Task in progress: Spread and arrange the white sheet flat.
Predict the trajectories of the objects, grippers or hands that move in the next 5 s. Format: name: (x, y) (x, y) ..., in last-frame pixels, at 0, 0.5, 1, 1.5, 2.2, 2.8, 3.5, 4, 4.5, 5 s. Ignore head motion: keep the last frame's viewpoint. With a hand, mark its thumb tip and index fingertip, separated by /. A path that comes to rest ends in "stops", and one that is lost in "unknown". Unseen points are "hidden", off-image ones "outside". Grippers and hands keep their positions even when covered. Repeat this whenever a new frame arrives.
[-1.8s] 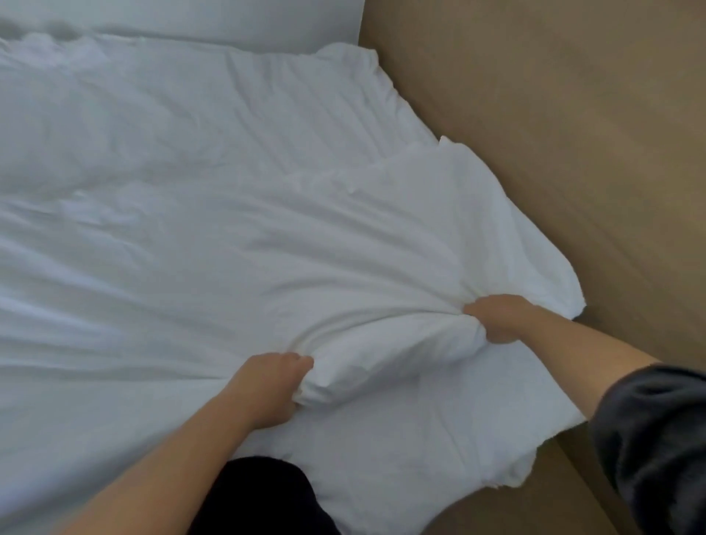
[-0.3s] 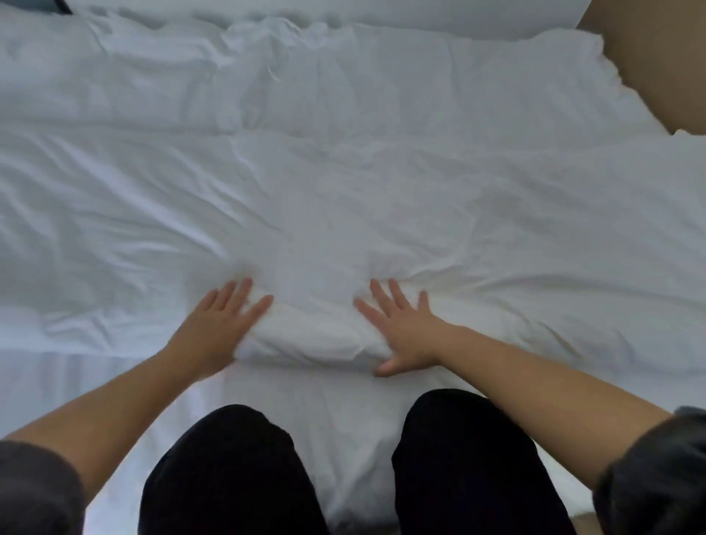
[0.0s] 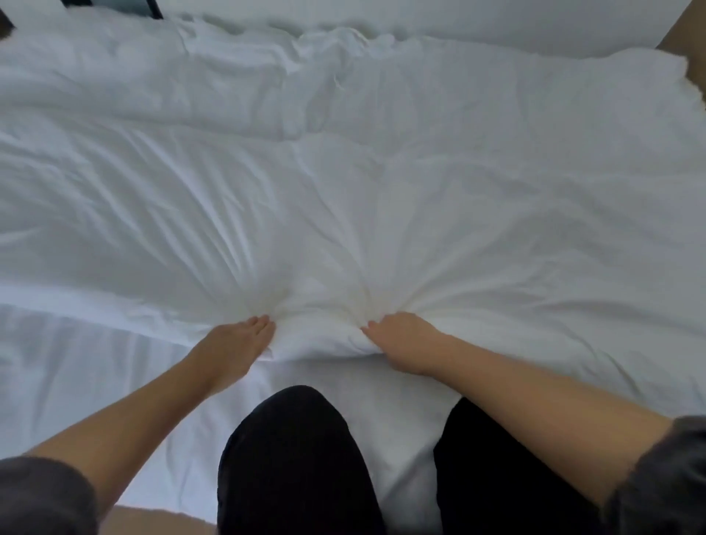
white quilt: (336, 215) (306, 213) (374, 206) (421, 176) (451, 164) (505, 129) (519, 121) (525, 163) (580, 203) (573, 244)
left hand: (240, 361)/(264, 331) (263, 295)/(242, 265) (350, 233)/(318, 207) (382, 160)/(361, 160) (400, 140)/(383, 142) (496, 90)/(485, 72) (517, 72)/(511, 69) (519, 111)/(532, 108) (562, 131)/(629, 109) (519, 265)/(542, 254)
right hand: (386, 338)/(367, 328) (347, 310)/(347, 276) (434, 232)/(442, 207) (492, 169)/(499, 169) (528, 151)/(544, 143) (543, 123)/(555, 108) (546, 127)/(554, 112) (578, 145)/(585, 129) (696, 146)/(681, 136) outside

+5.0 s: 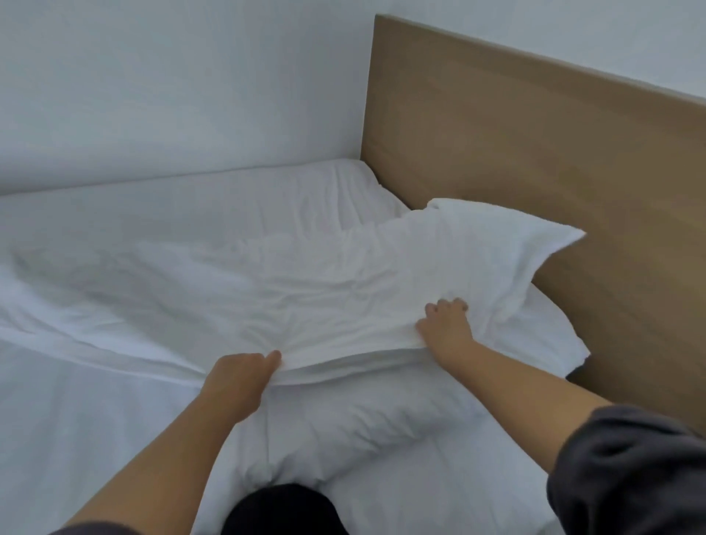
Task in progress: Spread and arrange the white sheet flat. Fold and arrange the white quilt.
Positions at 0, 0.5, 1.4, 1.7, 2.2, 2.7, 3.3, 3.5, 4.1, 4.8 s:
white quilt: (298, 331) (328, 329) (379, 316) (377, 298) (295, 316) (79, 388) outside outside (6, 428) (40, 429)
left hand: (252, 372)/(277, 349) (279, 387)/(283, 389) (378, 269)/(371, 249) (350, 263)/(337, 249) (256, 278)/(249, 260) outside outside outside outside outside
right hand: (442, 333)/(432, 319) (469, 386)/(458, 367) (454, 226)/(461, 217) (479, 214)/(483, 214) (347, 259)/(356, 244) (92, 396)/(95, 342) (90, 262)/(77, 273) (32, 317)/(26, 262) (99, 517)/(78, 434) (210, 494)/(214, 446)

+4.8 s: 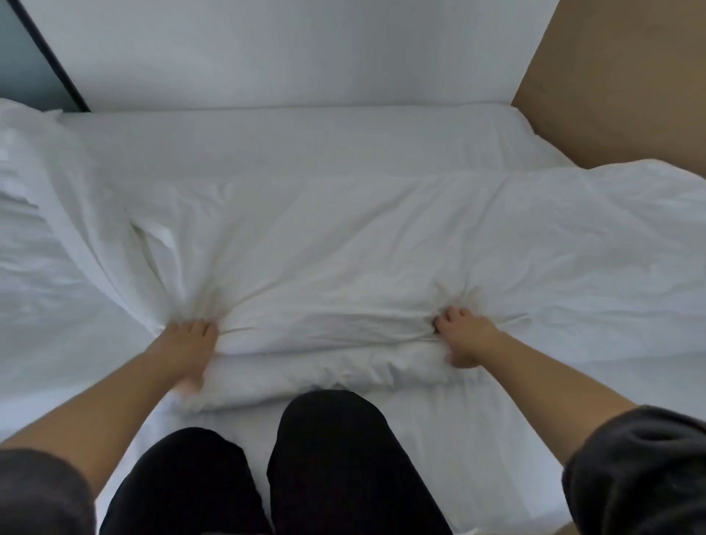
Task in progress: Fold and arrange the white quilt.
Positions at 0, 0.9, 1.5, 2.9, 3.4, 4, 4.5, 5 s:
white quilt: (331, 281) (241, 264) (218, 254) (130, 272) (13, 278) (15, 299) (3, 289) outside
left hand: (198, 371)/(212, 323) (199, 208)/(167, 194) (197, 216)/(172, 203) (46, 228)/(78, 203) outside outside outside outside
right hand: (450, 354)/(441, 324) (244, 195)/(256, 181) (244, 207)/(251, 199) (181, 209)/(195, 203) (52, 230)/(46, 230) (34, 355)/(81, 317) outside/(18, 228) outside

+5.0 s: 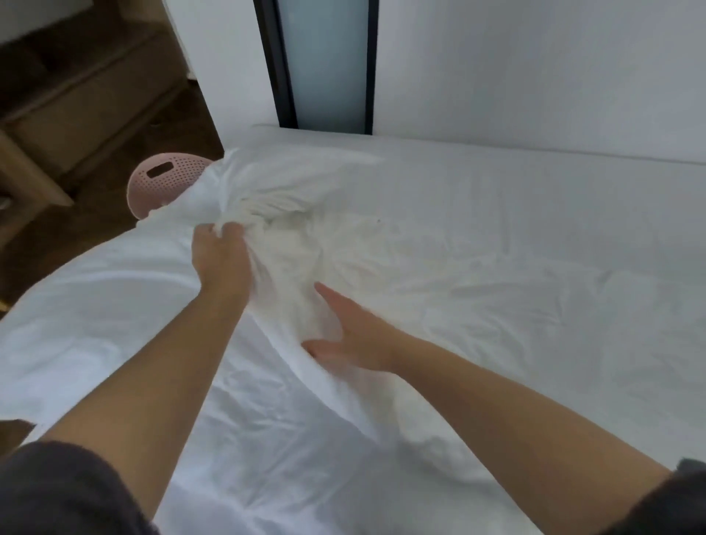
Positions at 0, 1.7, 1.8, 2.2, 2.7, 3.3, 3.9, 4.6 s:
white quilt: (320, 375) (204, 336) (217, 343) (209, 327) (205, 322) (234, 291) (238, 298) (234, 288)
right hand: (300, 343)/(319, 281) (249, 269)/(243, 247) (254, 261)/(248, 241) (245, 249)/(238, 232) (253, 238)/(251, 214) (266, 208)/(268, 208) (281, 253)/(287, 236) (275, 214)/(271, 217)

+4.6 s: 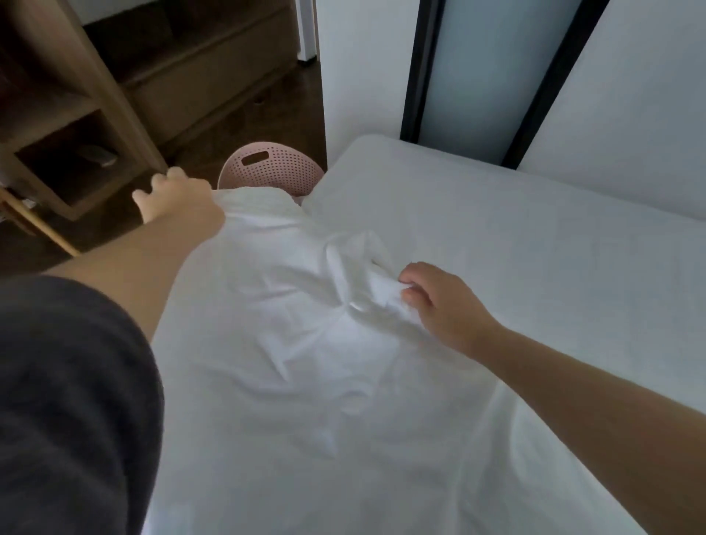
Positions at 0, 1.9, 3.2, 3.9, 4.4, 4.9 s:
white quilt: (331, 381) outside outside outside (383, 451) outside
left hand: (202, 204)/(194, 195) (258, 174)/(268, 152) (165, 211)/(186, 224) (172, 70)/(138, 70) (324, 370)/(303, 323) outside/(158, 494)
right hand: (408, 290)/(402, 293) outside outside (514, 309)/(464, 242) (421, 414)/(429, 362) outside/(313, 529)

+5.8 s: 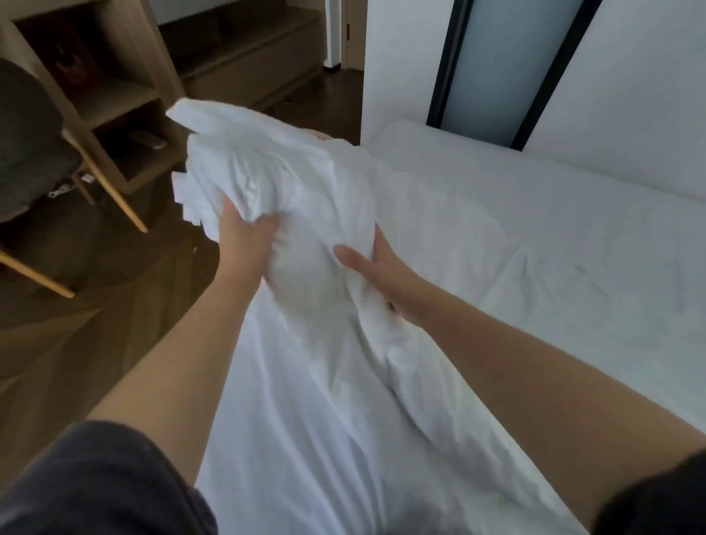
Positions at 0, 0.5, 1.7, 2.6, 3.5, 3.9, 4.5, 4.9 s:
white quilt: (397, 320) (680, 415) outside outside (667, 382) (658, 384) (631, 354) (601, 323)
left hand: (275, 211)/(250, 186) (700, 419)/outside outside outside (628, 258)/(612, 236) (636, 273)/(604, 252) (604, 236)/(590, 215) (615, 240)/(593, 219)
right hand: (329, 251)/(355, 218) outside outside outside (695, 247)/(702, 261) (649, 255)/(651, 287) (698, 236)/(697, 251) (655, 219)/(649, 225)

